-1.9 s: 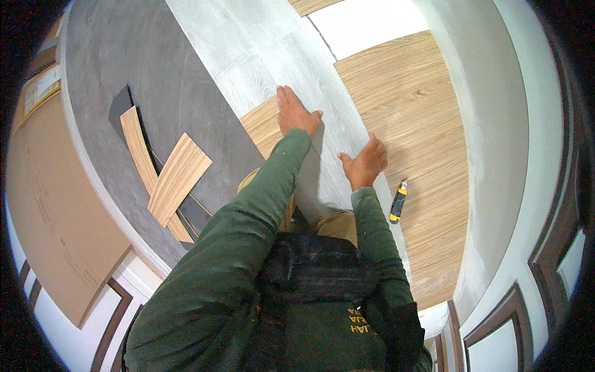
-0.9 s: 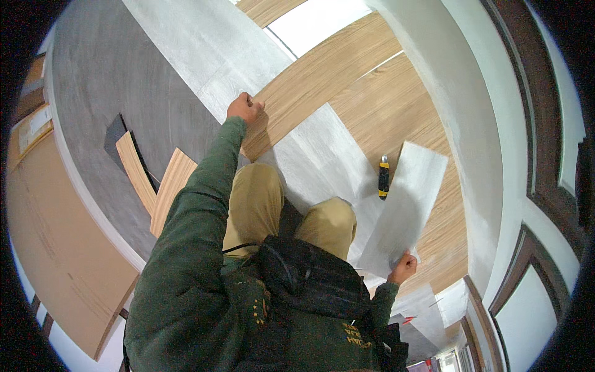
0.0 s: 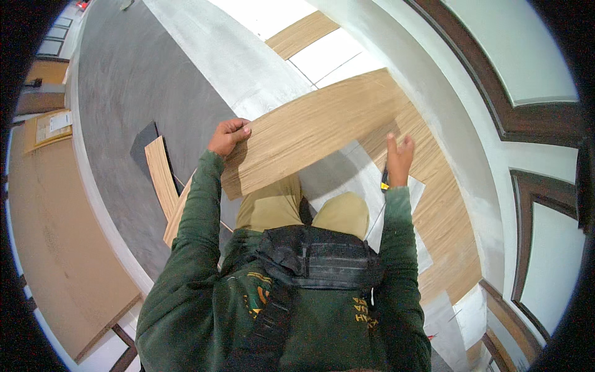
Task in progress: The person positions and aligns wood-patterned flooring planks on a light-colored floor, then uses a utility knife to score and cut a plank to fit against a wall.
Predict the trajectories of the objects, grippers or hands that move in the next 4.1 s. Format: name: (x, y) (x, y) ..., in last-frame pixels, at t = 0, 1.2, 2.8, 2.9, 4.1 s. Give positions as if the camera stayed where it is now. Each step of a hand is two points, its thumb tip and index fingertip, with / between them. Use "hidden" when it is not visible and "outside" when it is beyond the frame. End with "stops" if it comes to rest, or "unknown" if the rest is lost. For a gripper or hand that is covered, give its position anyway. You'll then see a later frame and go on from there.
wood-patterned flooring plank: (316, 126) (340, 204) (443, 215) (445, 212) (363, 105)
wood-patterned plank offcut: hidden hidden (244, 164) (245, 159) (269, 113)
left hand: (248, 128)/(252, 127) (315, 191)/(319, 181) (327, 136)/(316, 130) (322, 127)/(311, 123) (299, 120)/(315, 122)
right hand: (389, 138)/(406, 135) (366, 199)/(381, 209) (367, 158)/(389, 167) (369, 156)/(391, 166) (315, 124)/(329, 125)

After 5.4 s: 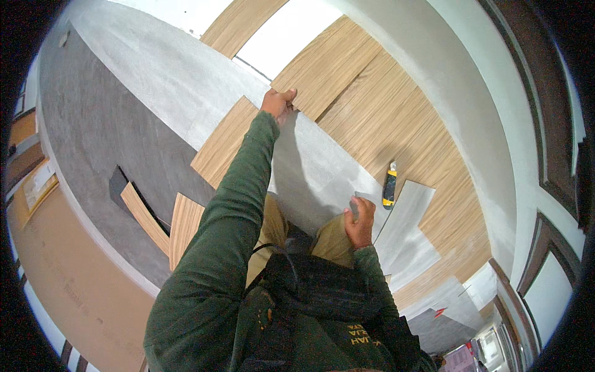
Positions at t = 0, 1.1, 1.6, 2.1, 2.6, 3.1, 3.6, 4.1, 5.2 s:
wood-patterned flooring plank: (325, 67) (317, 68) (318, 72) (310, 81) (296, 78) (296, 78) (296, 78) (296, 78) (323, 62)
small grey scrap piece: (354, 209) (350, 206) (350, 205) (338, 120) (333, 112) (326, 87) (318, 61) (312, 71) hidden
left hand: (292, 89)/(290, 91) (296, 94)/(278, 105) (307, 119)/(293, 81) (308, 114)/(294, 78) unknown
right hand: (347, 210)/(352, 198) (342, 207)/(350, 194) (344, 206)/(349, 193) (329, 127)/(337, 110) (324, 115)/(321, 97) (316, 72)/(321, 53) (315, 66)/(319, 50) (306, 75)/(314, 58) (297, 65)/(301, 50)

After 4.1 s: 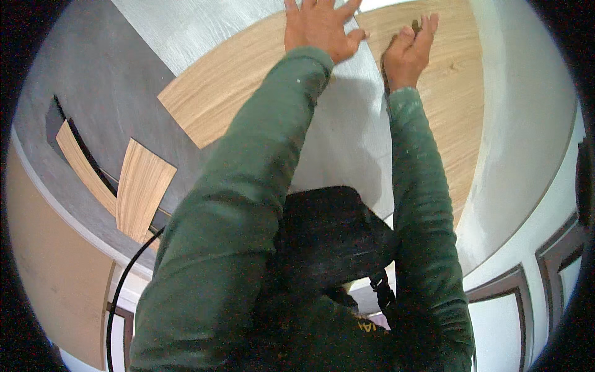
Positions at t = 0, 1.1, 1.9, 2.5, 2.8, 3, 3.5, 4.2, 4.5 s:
wood-patterned flooring plank: (423, 23) (428, 27) (418, 23) (418, 23) (418, 23) (418, 23) (418, 23) (430, 15) (411, 4)
small grey scrap piece: (416, 28) hidden hidden (453, 25) (461, 41) (457, 91) (435, 98) (439, 98) hidden
left hand: (363, 32)/outside (353, 32)/(350, 2) (318, 19)/outside (319, 17)/outside (321, 17)/outside (316, 18)/outside outside (407, 15)/outside outside
right hand: (407, 29)/(424, 16) (391, 6)/outside (436, 12)/(457, 7) (441, 13)/(458, 8) (453, 32)/(468, 31) (449, 81)/(467, 82) (428, 87)/(446, 84) stops

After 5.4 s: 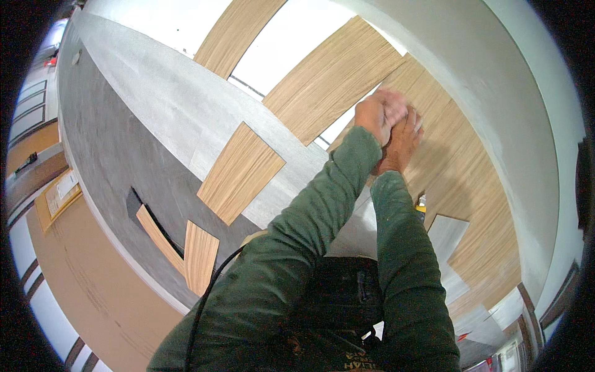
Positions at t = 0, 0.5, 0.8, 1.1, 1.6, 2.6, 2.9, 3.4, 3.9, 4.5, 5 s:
wood-patterned flooring plank: (333, 79) (346, 78) (339, 70) (342, 81) (334, 73) (327, 73) (336, 78) (312, 80) stops
small grey scrap piece: hidden (403, 127) (402, 128) (402, 129) (405, 125) (406, 123) (408, 119) (402, 122) (407, 123) (298, 70) hidden
left hand: (375, 89)/(382, 90) (329, 100)/(291, 75) (331, 85)/(304, 65) (330, 88)/(309, 64) (350, 96)/(330, 71) (344, 77)/(322, 51) (337, 78)/(322, 53) (289, 113)/(273, 89) (288, 108)/(275, 84) (297, 116)/(261, 86) (291, 114)/(257, 89)

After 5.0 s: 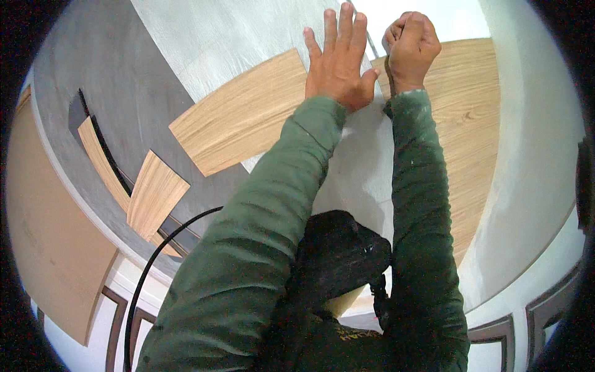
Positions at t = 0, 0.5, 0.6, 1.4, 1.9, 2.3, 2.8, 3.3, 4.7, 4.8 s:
small grey scrap piece: hidden hidden hidden hidden (458, 135) (438, 121) hidden hidden hidden hidden
left hand: (371, 70)/(353, 17) (347, 60)/(349, 10) (345, 60)/(348, 10) (373, 54)/(353, 9) (359, 51)/(348, 11) (353, 47)/(339, 10) (354, 52)/(338, 15) (352, 50)/(338, 15) (343, 82)/(334, 53) (342, 81)/(334, 52)
right hand: (417, 13)/(403, 20) (423, 13)/(404, 24) (442, 8)/(418, 19) (481, 137)/(486, 133) (452, 125)/(465, 124) (429, 106)/(446, 96) (428, 110)/(448, 99) (429, 108)/(451, 100) (411, 68)/(430, 56) (411, 68)/(430, 56)

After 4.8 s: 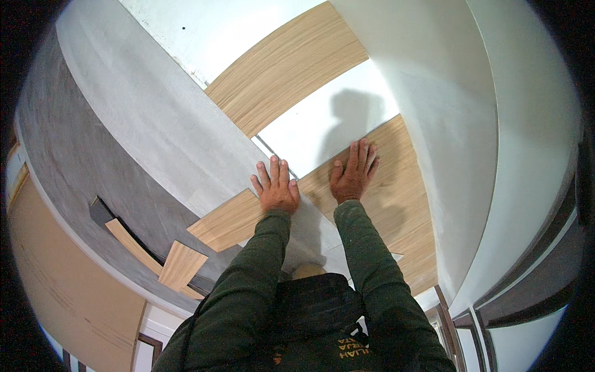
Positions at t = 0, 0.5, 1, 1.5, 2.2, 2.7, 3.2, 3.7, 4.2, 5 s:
wood-patterned flooring plank: (286, 67) (286, 67) (283, 54) (275, 45) (270, 38) (269, 39) (270, 38) (271, 37) (265, 41) (265, 41)
left hand: (292, 180)/(282, 160) (293, 172)/(274, 153) (301, 94)/(272, 55) (293, 81)/(271, 45) (287, 76)/(263, 41) (286, 76)/(264, 41) unknown

